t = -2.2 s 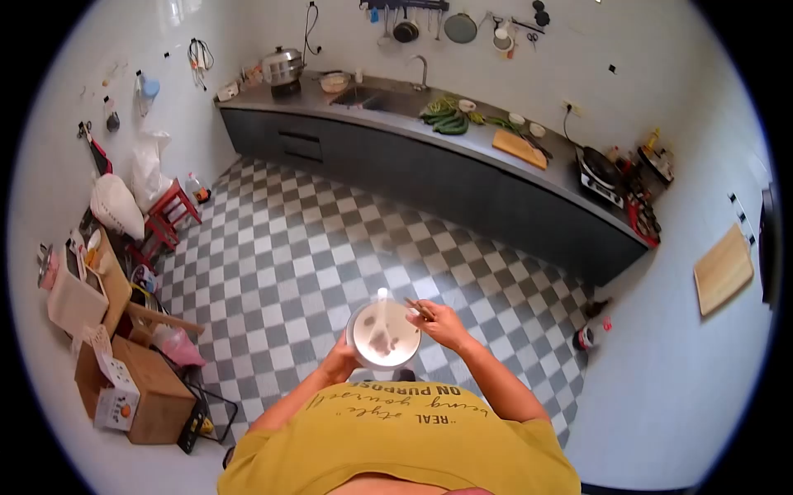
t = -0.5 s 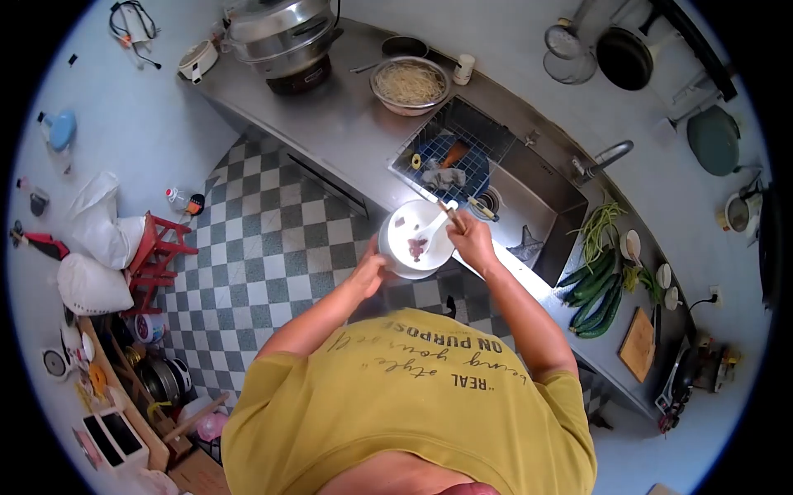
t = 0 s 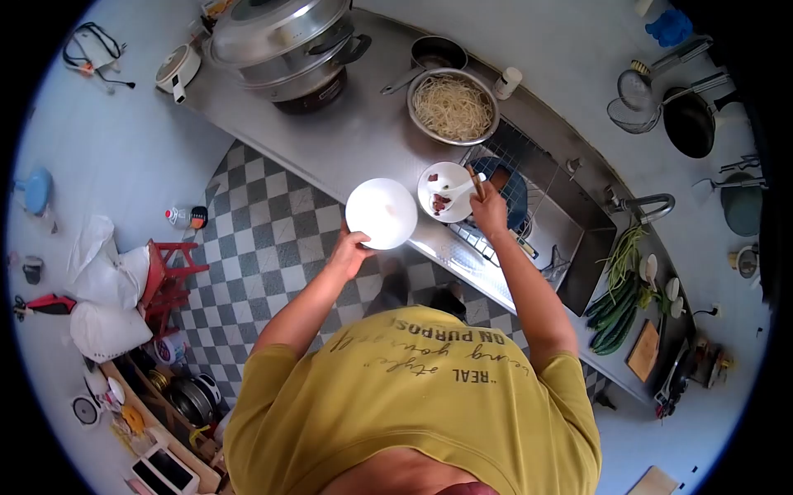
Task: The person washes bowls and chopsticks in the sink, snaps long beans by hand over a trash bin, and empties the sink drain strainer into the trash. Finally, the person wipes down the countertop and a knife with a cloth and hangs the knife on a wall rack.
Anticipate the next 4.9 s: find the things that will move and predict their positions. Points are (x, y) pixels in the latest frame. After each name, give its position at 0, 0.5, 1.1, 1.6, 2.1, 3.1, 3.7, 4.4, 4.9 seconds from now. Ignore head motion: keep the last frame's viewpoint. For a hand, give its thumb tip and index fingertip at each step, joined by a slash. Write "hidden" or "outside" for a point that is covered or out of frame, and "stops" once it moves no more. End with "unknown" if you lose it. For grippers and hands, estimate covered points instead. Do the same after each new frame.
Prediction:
large white bowl: (380, 214) (374, 169) (383, 184) (430, 191) (527, 238) (481, 195) stops
small blue-patterned bowl: (447, 192) (490, 183) (518, 175) stops
white soup spoon: (460, 189) (484, 166) (521, 162) (530, 170) stops
bunch of wooden chopsticks: (478, 188) (516, 196) (518, 224) (553, 258) (602, 230) (602, 231) (604, 245) (591, 243) (602, 229)
left hand: (368, 237)/(360, 210) (364, 193)/(363, 174) (369, 210)/(374, 195) (414, 211)/(420, 199) (512, 251)/(505, 240) (473, 212)/(475, 213) (600, 266)/(597, 268) (597, 249)/(592, 258) (596, 240)/(591, 246)
right hand: (473, 194)/(479, 191) (510, 196)/(514, 194) (530, 191)/(533, 194) (573, 233)/(562, 236) (611, 199)/(606, 204) (587, 238)/(586, 237) (592, 243)/(591, 241) (603, 220)/(596, 217) (611, 215)/(607, 213)

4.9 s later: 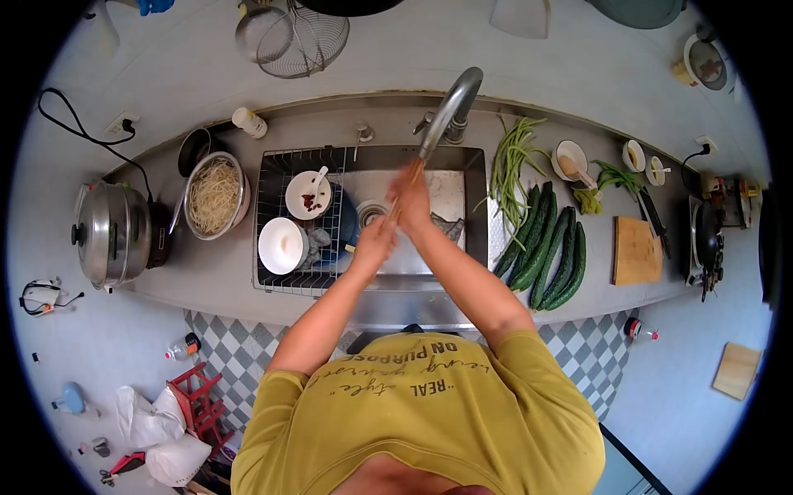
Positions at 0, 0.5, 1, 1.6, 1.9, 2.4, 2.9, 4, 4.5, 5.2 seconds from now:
bunch of wooden chopsticks: (400, 198) (401, 196) (403, 211) (398, 206) (399, 202) (403, 186) (383, 236) hidden hidden hidden
left hand: (393, 220)/(399, 227) (393, 224)/(400, 231) (394, 228)/(404, 237) (395, 235)/(387, 231) (389, 223)/(403, 240) (395, 224)/(397, 232) (380, 276)/(385, 284) (309, 279)/(316, 275) (302, 278)/(313, 276) (299, 258)/(298, 252)
right hand: (406, 169)/(399, 171) (405, 168)/(399, 166) (409, 156)/(404, 156) (409, 161)/(402, 164) (410, 159)/(396, 163) (405, 173)/(396, 175) (414, 130)/(413, 121) unknown

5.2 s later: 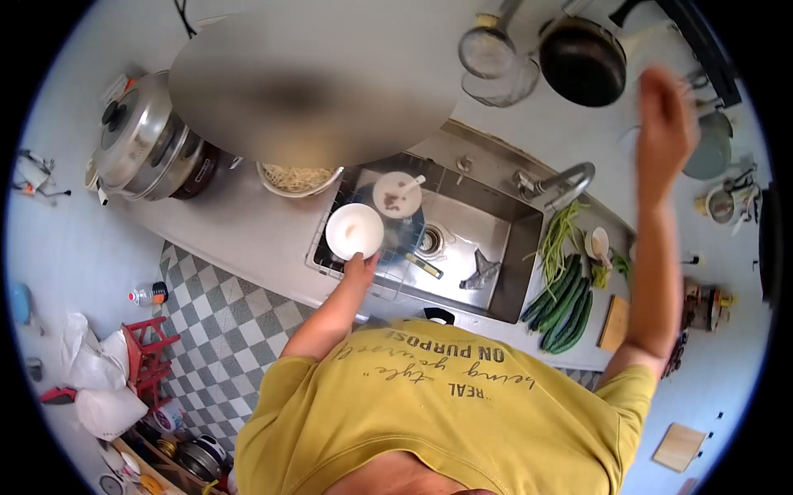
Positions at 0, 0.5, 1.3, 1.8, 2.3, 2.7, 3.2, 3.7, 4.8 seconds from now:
large white bowl: (354, 231) (417, 243) (516, 217) (502, 230) (498, 224) (493, 231) (481, 229) (507, 221) (514, 223)
gray dishcloth: (481, 271) (481, 271) (489, 266) (484, 243) (466, 245) (465, 249) (474, 244) (481, 270) (507, 258)
left hand: (362, 250)/(359, 244) (406, 268)/(401, 250) (502, 221)/(489, 210) (492, 216)/(477, 208) (484, 227)/(468, 213) (481, 226)/(462, 209) (469, 228)/(452, 215) (500, 231)/(502, 201) (496, 243)/(519, 221)
right hand: (650, 82)/(647, 70) (516, 188)/(519, 189) (494, 262)/(497, 258) (491, 262)/(489, 244) (478, 254)/(478, 247) (476, 251)/(477, 244) (484, 242)/(484, 234) (490, 271)/(491, 257) (520, 244)/(516, 253)

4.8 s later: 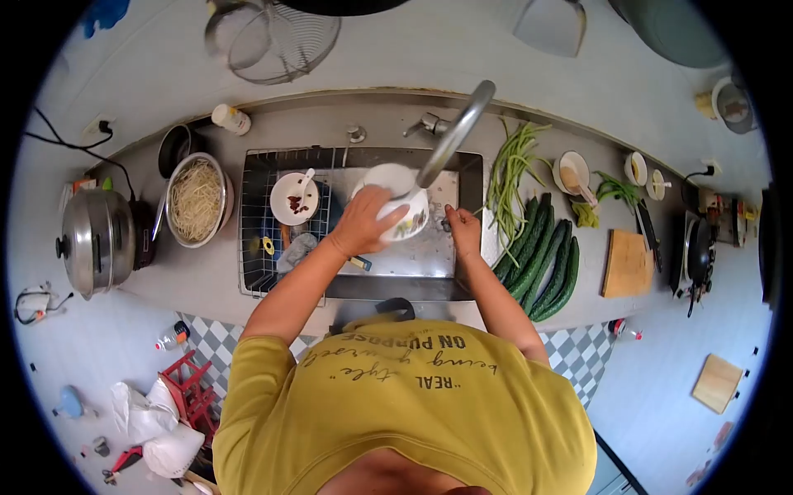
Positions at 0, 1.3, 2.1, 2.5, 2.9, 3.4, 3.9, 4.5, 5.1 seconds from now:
large white bowl: (396, 204) (213, 282) stops
small blue-patterned bowl: (294, 199) (294, 199) (348, 209) (373, 197) (365, 204) (410, 213) (402, 192) (423, 179) (412, 188)
white soup spoon: (304, 183) (304, 183) (364, 198) (414, 209) (412, 204) (437, 205) (437, 198) (458, 186) (456, 184)
gray dishcloth: (449, 223) (384, 193) (392, 203) (433, 223) (447, 218) (469, 230) (467, 230) (490, 229) (487, 226)
left hand: (390, 232)/(402, 201) (245, 279)/(258, 276) (335, 225)/(322, 208) (368, 216)/(352, 184) (365, 211)/(344, 192) (391, 208)/(394, 209) (388, 192)/(377, 181) (406, 177)/(404, 164) (406, 185)/(391, 178)
right hand: (449, 208)/(450, 219) (379, 186)/(375, 183) (380, 203)/(388, 198) (432, 219)/(431, 211) (440, 210)/(442, 213) (458, 223)/(462, 220) (460, 223)/(462, 218) (482, 218)/(485, 215) (479, 214)/(482, 211)

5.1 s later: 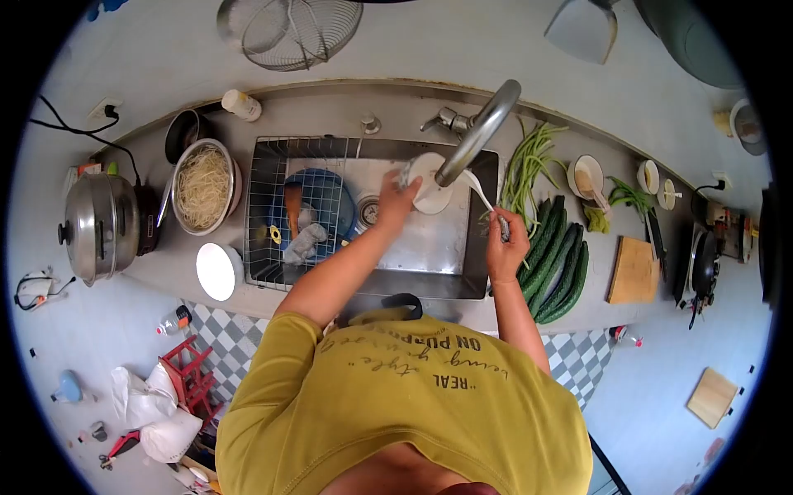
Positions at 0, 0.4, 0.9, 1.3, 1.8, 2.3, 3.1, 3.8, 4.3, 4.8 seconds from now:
small blue-patterned bowl: (426, 183) (390, 208) (393, 212) (398, 204) (408, 210) (402, 206) (410, 194) (301, 190) (303, 201) (301, 195)
white soup spoon: (473, 183) (426, 145) (393, 107) stops
gray dishcloth: (502, 228) (448, 201) (413, 138) (401, 190) (397, 223) (401, 227) (425, 192) (424, 229) (421, 224) (422, 136)
left hand: (421, 180)/(406, 173) (388, 210)/(368, 192) (377, 220)/(374, 207) (388, 217)/(380, 198) (391, 209)/(387, 199) (387, 210)/(380, 198) (417, 211)/(414, 177) (290, 210)/(283, 201) (302, 217)/(294, 207) (294, 205)/(273, 186)
right hand: (494, 215)/(498, 212) (452, 171)/(451, 166) (413, 123)/(416, 119) (397, 190)/(402, 181) (390, 234)/(391, 224) (404, 242)/(398, 231) (418, 201)/(419, 193) (426, 214)/(419, 217) (425, 214)/(423, 209) (418, 136)/(420, 128)

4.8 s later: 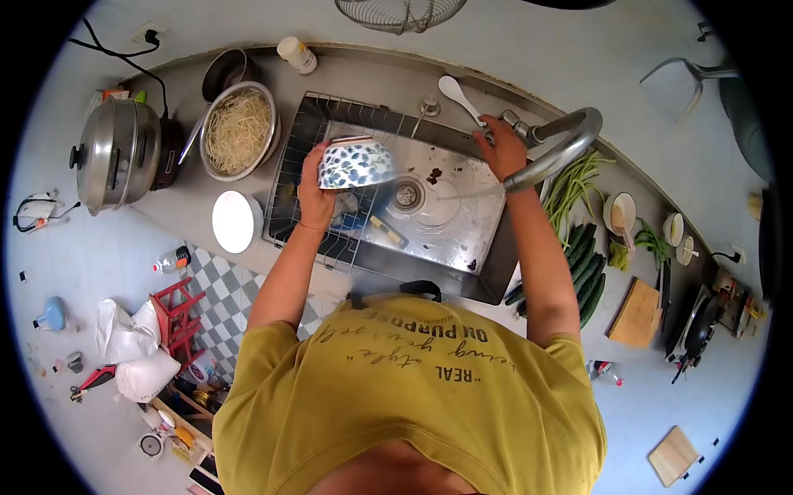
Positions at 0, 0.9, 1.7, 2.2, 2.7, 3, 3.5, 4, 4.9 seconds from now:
large white bowl: (237, 222) (237, 222) (266, 230) (397, 227) (459, 231) (456, 233) (437, 233) (463, 237) (450, 256)
small blue-patterned bowl: (354, 163) (345, 166) (345, 166) (345, 166) (347, 166) (337, 166) (403, 222) (415, 225) (451, 253)
left hand: (340, 171)/(324, 146) (333, 188)/(326, 181) (281, 250)/(284, 238) (365, 234)/(364, 210) (332, 179)/(327, 177) (325, 184)/(325, 170) (374, 226)/(375, 211) (418, 248)/(428, 252) (419, 245)/(413, 225)
right hand: (483, 132)/(485, 125) (451, 225)/(447, 221) (409, 212)/(410, 211) (419, 243)/(424, 254) (485, 234)/(489, 219) (478, 245)/(483, 243) (443, 249)/(440, 258) (461, 259)/(457, 268) (449, 269)/(446, 276)

